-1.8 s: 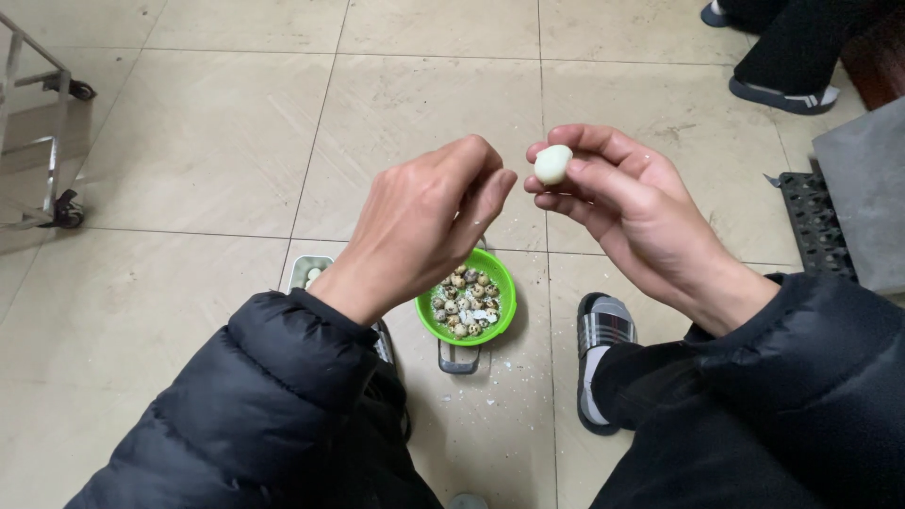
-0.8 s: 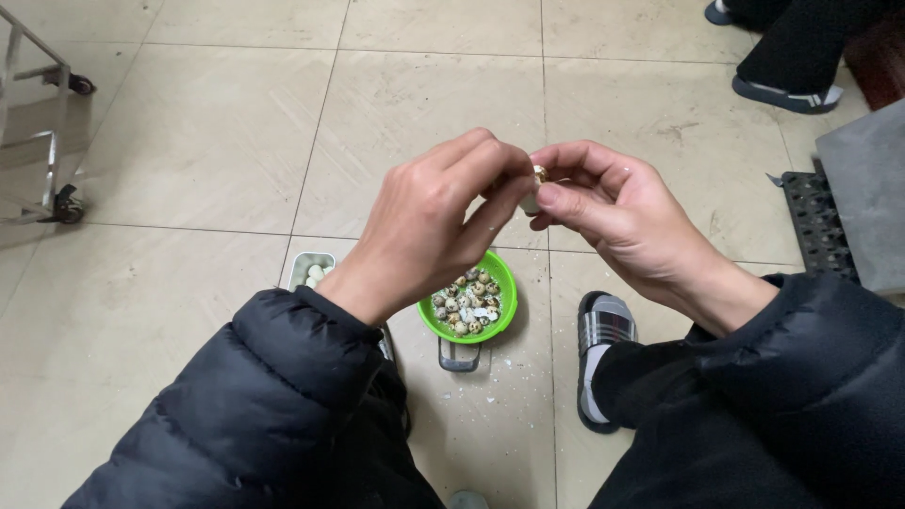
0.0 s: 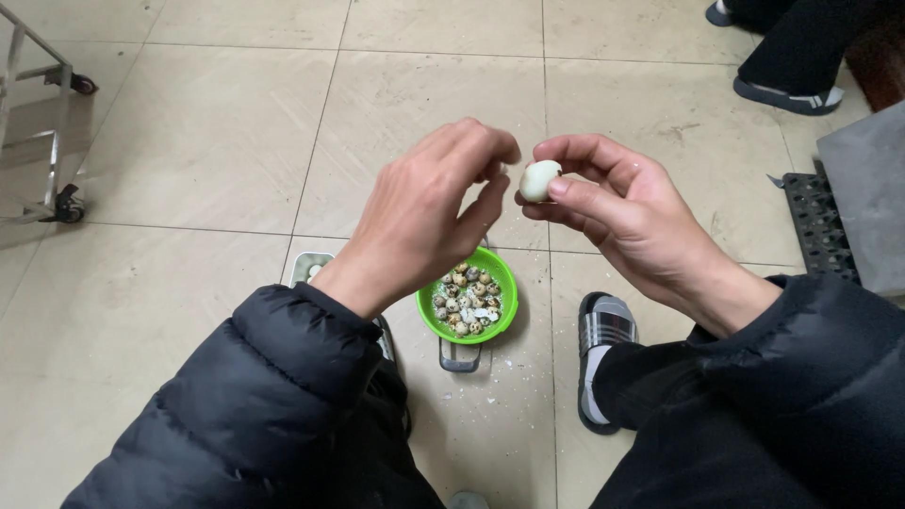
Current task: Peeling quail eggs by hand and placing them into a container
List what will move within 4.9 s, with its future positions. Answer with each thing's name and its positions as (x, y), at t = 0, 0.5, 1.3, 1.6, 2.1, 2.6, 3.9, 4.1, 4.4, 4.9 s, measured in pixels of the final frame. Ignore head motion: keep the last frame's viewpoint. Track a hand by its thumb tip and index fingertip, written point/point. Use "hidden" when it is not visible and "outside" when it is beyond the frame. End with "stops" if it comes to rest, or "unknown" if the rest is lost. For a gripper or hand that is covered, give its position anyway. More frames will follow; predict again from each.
left hand: (499, 174)/(507, 162) (525, 186)/(517, 194) (504, 166)/(504, 169) (524, 184)/(521, 184) (518, 179)/(515, 181) (527, 185)/(520, 179) (526, 181)/(524, 177) (510, 169)/(503, 173) (530, 178)/(526, 182) (525, 174)/(525, 176)
right hand: (553, 184)/(538, 158) (545, 194)/(538, 168) (543, 198)/(531, 169) (542, 200)/(535, 168) (540, 204)/(530, 163) (549, 194)/(535, 158) (545, 191)/(534, 162) (548, 184)/(538, 160) (551, 181)/(542, 160) (544, 192)/(536, 160)

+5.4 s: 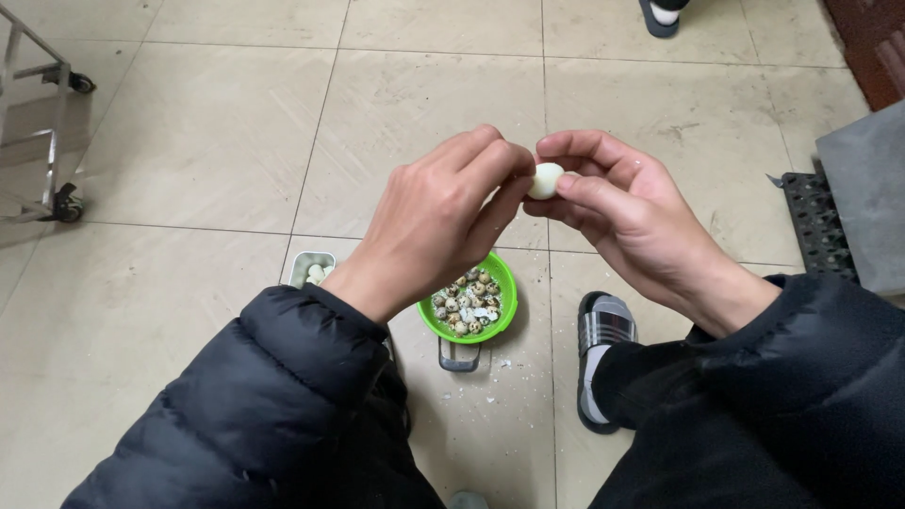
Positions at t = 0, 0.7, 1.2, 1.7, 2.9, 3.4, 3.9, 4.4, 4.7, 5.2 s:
pale partly peeled quail egg: (544, 180) (543, 183) (569, 168) (560, 167) (565, 174) (527, 179) (519, 159) (497, 174) (505, 200) (504, 185)
left hand: (522, 173)/(521, 175) (527, 178)/(513, 177) (509, 186)/(477, 203) (564, 176)/(557, 163) (537, 160)/(522, 174) (562, 212)/(533, 162) (537, 168)/(510, 116) (515, 177)/(492, 138) (526, 208)/(502, 171) (518, 196)/(506, 156)
right hand: (559, 179)/(542, 152) (544, 192)/(532, 155) (588, 159)/(567, 143) (575, 157)/(547, 150) (588, 139)/(556, 158) (534, 161)/(524, 169) (580, 154)/(596, 203) (562, 141)/(546, 156) (545, 172)/(553, 132) (579, 146)/(526, 176)

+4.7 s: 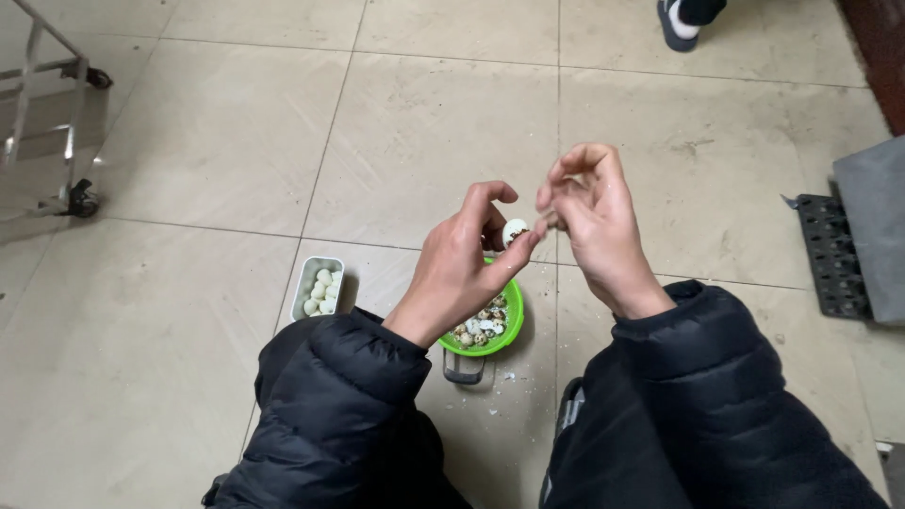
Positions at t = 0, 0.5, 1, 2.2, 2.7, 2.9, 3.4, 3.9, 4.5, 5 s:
pale partly peeled quail egg: (515, 232) (514, 219) (538, 203) (520, 241) (517, 247) (521, 246) (517, 255) (519, 253) (514, 255) (513, 260)
left hand: (535, 241)/(512, 202) (527, 231)/(516, 191) (546, 215)/(544, 175) (491, 251)/(496, 247) (502, 256)/(506, 252) (502, 256)/(507, 252) (501, 257)/(503, 255) (500, 257)/(504, 255) (496, 257)/(499, 260) (495, 260)/(494, 264)
right hand: (556, 201)/(565, 163) (591, 179)/(536, 205) (478, 315)/(453, 265) (525, 247)/(527, 222) (516, 256)/(526, 226) (517, 256)/(531, 225) (507, 267)/(524, 238) (511, 264)/(527, 237) (511, 261)/(522, 233) (517, 258)/(510, 232)

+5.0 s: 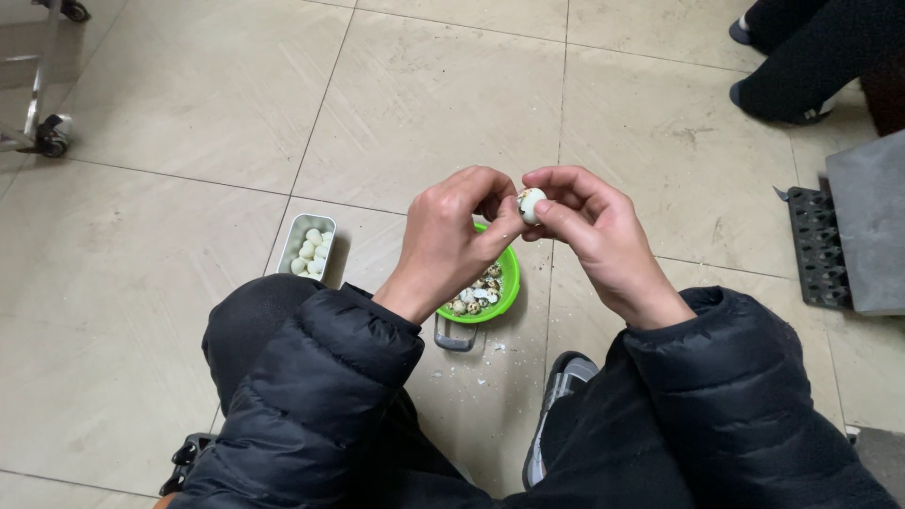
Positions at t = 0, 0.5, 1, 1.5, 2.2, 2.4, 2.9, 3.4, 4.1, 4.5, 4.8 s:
pale partly peeled quail egg: (530, 205) (544, 200) (541, 191) (533, 200) (543, 188) (540, 189) (533, 194) (538, 200) (536, 198) (529, 205) (536, 200)
left hand: (514, 202)/(512, 207) (495, 188)/(497, 194) (540, 206)/(528, 191) (508, 181)/(509, 190) (529, 206)/(526, 207) (517, 184)/(520, 188) (535, 202)/(533, 190) (519, 184)/(517, 187) (513, 182)/(512, 184) (532, 199)/(530, 193) (531, 199)/(528, 193)
right hand: (533, 204)/(526, 180) (557, 201)/(538, 180) (553, 197)/(550, 175) (546, 204)/(539, 182) (551, 194)/(553, 175) (551, 189)/(549, 170) (555, 190)/(547, 179) stops

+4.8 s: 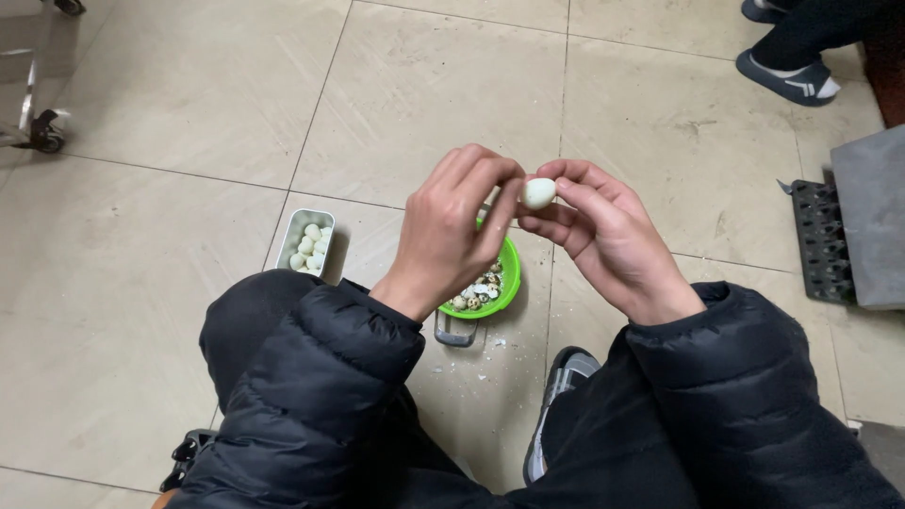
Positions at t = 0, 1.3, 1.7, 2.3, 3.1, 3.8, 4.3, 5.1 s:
left hand: (533, 193)/(530, 187) (520, 182)/(520, 185) (527, 191)/(521, 197) (493, 190)/(513, 160) (513, 182)/(511, 190) (548, 212)/(534, 191) (549, 218)/(541, 196) (530, 192)/(526, 188)

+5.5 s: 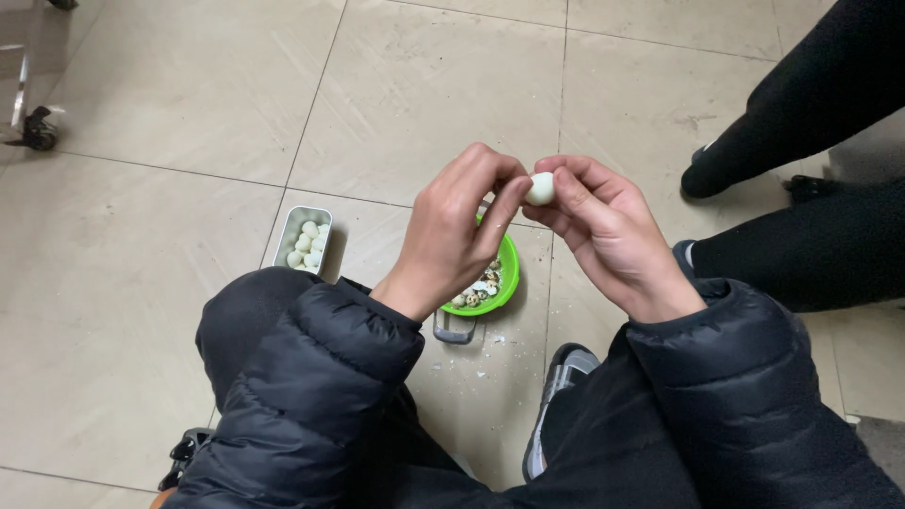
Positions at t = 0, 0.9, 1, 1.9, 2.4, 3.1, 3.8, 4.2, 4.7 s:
pale partly peeled quail egg: (539, 188) (553, 189) (549, 184) (540, 203) (536, 197) (541, 188) (526, 192) (521, 194) (511, 204)
left hand: (525, 178)/(524, 184) (522, 178)/(508, 194) (530, 188)/(540, 161) (498, 166)/(480, 178) (543, 215)/(527, 187) (535, 203)/(547, 166) (515, 183)/(532, 140) (504, 183)/(530, 136) (504, 200)/(536, 152)
right hand: (556, 172)/(537, 166) (569, 166)/(545, 164) (566, 162)/(537, 160) (551, 177)/(522, 176) (537, 195)/(548, 184) (563, 173)/(565, 179) (548, 181)/(548, 183) (575, 162)/(565, 196) (534, 201)/(539, 196)

